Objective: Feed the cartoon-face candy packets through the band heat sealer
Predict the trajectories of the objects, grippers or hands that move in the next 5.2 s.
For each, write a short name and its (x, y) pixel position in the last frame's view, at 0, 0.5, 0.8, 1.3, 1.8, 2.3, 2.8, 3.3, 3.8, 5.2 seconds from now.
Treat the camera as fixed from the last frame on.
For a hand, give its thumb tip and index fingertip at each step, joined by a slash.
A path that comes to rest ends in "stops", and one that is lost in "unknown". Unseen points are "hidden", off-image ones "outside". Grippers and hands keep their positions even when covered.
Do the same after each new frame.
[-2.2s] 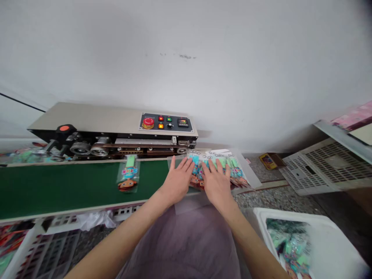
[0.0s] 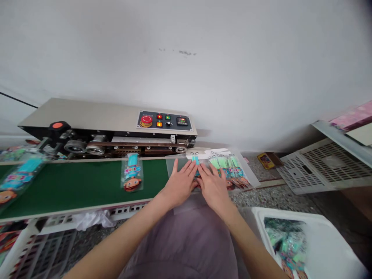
blue cartoon candy packet: (195, 170) (181, 170) (181, 169) (187, 170) (188, 170) (187, 169) (160, 168) (97, 170) (97, 170) hidden
green cartoon candy packet: hidden hidden hidden hidden hidden (216, 170) (199, 172) (193, 171) (146, 171) hidden
green cartoon candy packet: hidden hidden hidden hidden hidden hidden hidden (213, 171) (198, 170) (32, 178)
left hand: (199, 180)/(200, 167) (170, 174)/(176, 162) (179, 180)/(183, 166) (194, 187)/(192, 171) (196, 188)/(192, 170) (195, 181)/(196, 168) (181, 174)/(179, 162) (198, 180)/(199, 166) (204, 180)/(205, 167) (204, 180)/(203, 165)
right hand: (201, 177)/(198, 167) (200, 173)/(200, 163) (228, 172)/(229, 164) (212, 171)/(211, 163) (196, 158)/(187, 156) (218, 169)/(218, 161) (197, 170)/(204, 159) (215, 171)/(217, 161) (210, 167)/(212, 158) (205, 174)/(203, 163)

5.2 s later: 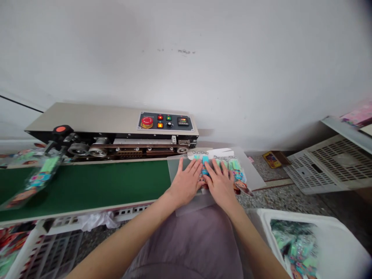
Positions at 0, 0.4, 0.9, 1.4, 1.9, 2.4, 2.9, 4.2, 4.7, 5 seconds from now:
green cartoon candy packet: (196, 170) (192, 169) (173, 169) (111, 179) (111, 179) hidden hidden hidden hidden hidden
blue cartoon candy packet: (205, 170) (202, 170) (191, 172) (175, 169) (115, 178) (115, 178) hidden hidden hidden hidden
green cartoon candy packet: hidden hidden hidden (195, 172) (194, 172) (183, 170) (129, 174) hidden hidden hidden
green cartoon candy packet: hidden hidden hidden hidden hidden (194, 172) (189, 171) (8, 185) hidden hidden
green cartoon candy packet: hidden hidden hidden hidden hidden hidden (204, 174) (191, 173) (162, 169) (125, 176)
green cartoon candy packet: hidden hidden hidden hidden hidden hidden hidden (204, 172) (195, 172) (191, 172)
left hand: (206, 181)/(204, 165) (200, 179)/(199, 165) (186, 175)/(184, 162) (186, 175)/(183, 163) (198, 179)/(199, 166) (187, 177)/(190, 165) (194, 179)/(196, 167) (195, 179)/(194, 165) (182, 173)/(180, 161) (197, 179)/(198, 167)
right hand: (207, 174)/(204, 163) (207, 172)/(205, 161) (194, 174)/(192, 161) (196, 170)/(198, 159) (203, 174)/(203, 162) (197, 175)/(197, 163) (209, 174)/(209, 163) (210, 177)/(203, 166) (203, 173)/(201, 162) (207, 176)/(204, 165)

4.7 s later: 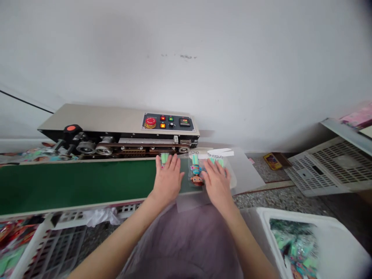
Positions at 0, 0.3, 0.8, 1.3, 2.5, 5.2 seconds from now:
green cartoon candy packet: (164, 167) (130, 173) (130, 173) hidden hidden hidden
green cartoon candy packet: (196, 170) (192, 170) (143, 171) (143, 171) hidden hidden
green cartoon candy packet: (212, 170) (207, 173) (200, 171) (196, 170) (69, 178) hidden
green cartoon candy packet: (221, 171) (222, 172) (222, 171) (222, 171) (188, 165) hidden
left hand: (184, 171)/(182, 160) (198, 177)/(199, 166) (204, 181)/(203, 169) (201, 180)/(202, 168) (118, 270)/(131, 247) (38, 178)/(24, 173)
right hand: (204, 171)/(202, 162) (207, 175)/(205, 164) (208, 165)/(202, 158) (216, 168)/(216, 157) (178, 170)/(186, 159) unknown

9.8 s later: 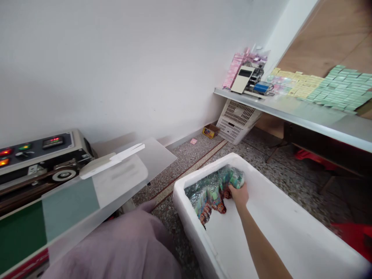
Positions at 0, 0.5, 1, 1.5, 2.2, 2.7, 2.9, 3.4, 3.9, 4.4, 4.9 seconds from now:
bunch of cartoon candy packets: (234, 181) (216, 172) (56, 188) (29, 227) (82, 180) (105, 174) (103, 174) (121, 171) (130, 173) (136, 171) (130, 173)
green cartoon candy packet: hidden hidden hidden hidden hidden hidden hidden hidden (106, 188) (94, 193) (80, 198)
right hand: (230, 183)/(240, 181) (207, 183)/(218, 164) (54, 196)/(88, 155) (29, 242)/(73, 181) (80, 183)/(99, 159) (102, 177)/(115, 160) (101, 174)/(116, 157) (116, 168)/(130, 155) (124, 161)/(134, 154) (128, 164)/(139, 143) (108, 176)/(116, 153)

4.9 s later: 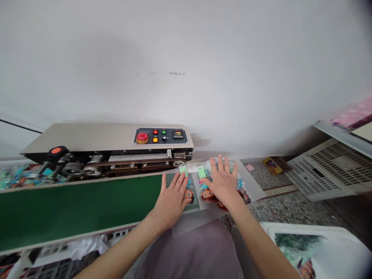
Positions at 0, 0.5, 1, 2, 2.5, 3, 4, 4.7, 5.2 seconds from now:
green cartoon candy packet: (186, 186) (133, 192) (133, 192) hidden hidden hidden hidden hidden hidden
green cartoon candy packet: hidden (197, 184) (165, 184) (16, 202) hidden hidden hidden hidden hidden
green cartoon candy packet: hidden hidden (199, 184) (162, 184) (91, 199) (91, 199) hidden hidden hidden
green cartoon candy packet: hidden hidden hidden (199, 184) (180, 186) (117, 195) hidden hidden hidden
blue cartoon candy packet: hidden hidden hidden hidden (196, 183) (187, 184) (54, 206) hidden hidden
green cartoon candy packet: hidden hidden hidden hidden hidden (206, 193) (183, 185) (97, 199) hidden
green cartoon candy packet: hidden hidden hidden hidden hidden hidden (195, 185) (186, 184) (1, 212)
left hand: (189, 196)/(191, 179) (208, 194)/(209, 178) (182, 188)/(182, 176) (185, 186)/(182, 174) (186, 195)/(184, 179) (195, 196)/(196, 179) (190, 192)/(190, 177) (190, 192)/(191, 178) (167, 197)/(165, 183)
right hand: (202, 176)/(212, 159) (214, 177)/(214, 164) (201, 176)/(203, 164) (212, 180)/(208, 168) (191, 185)/(195, 171) (205, 184)/(201, 175) (200, 186)/(197, 175) (193, 178)/(197, 166) (228, 186)/(229, 175)

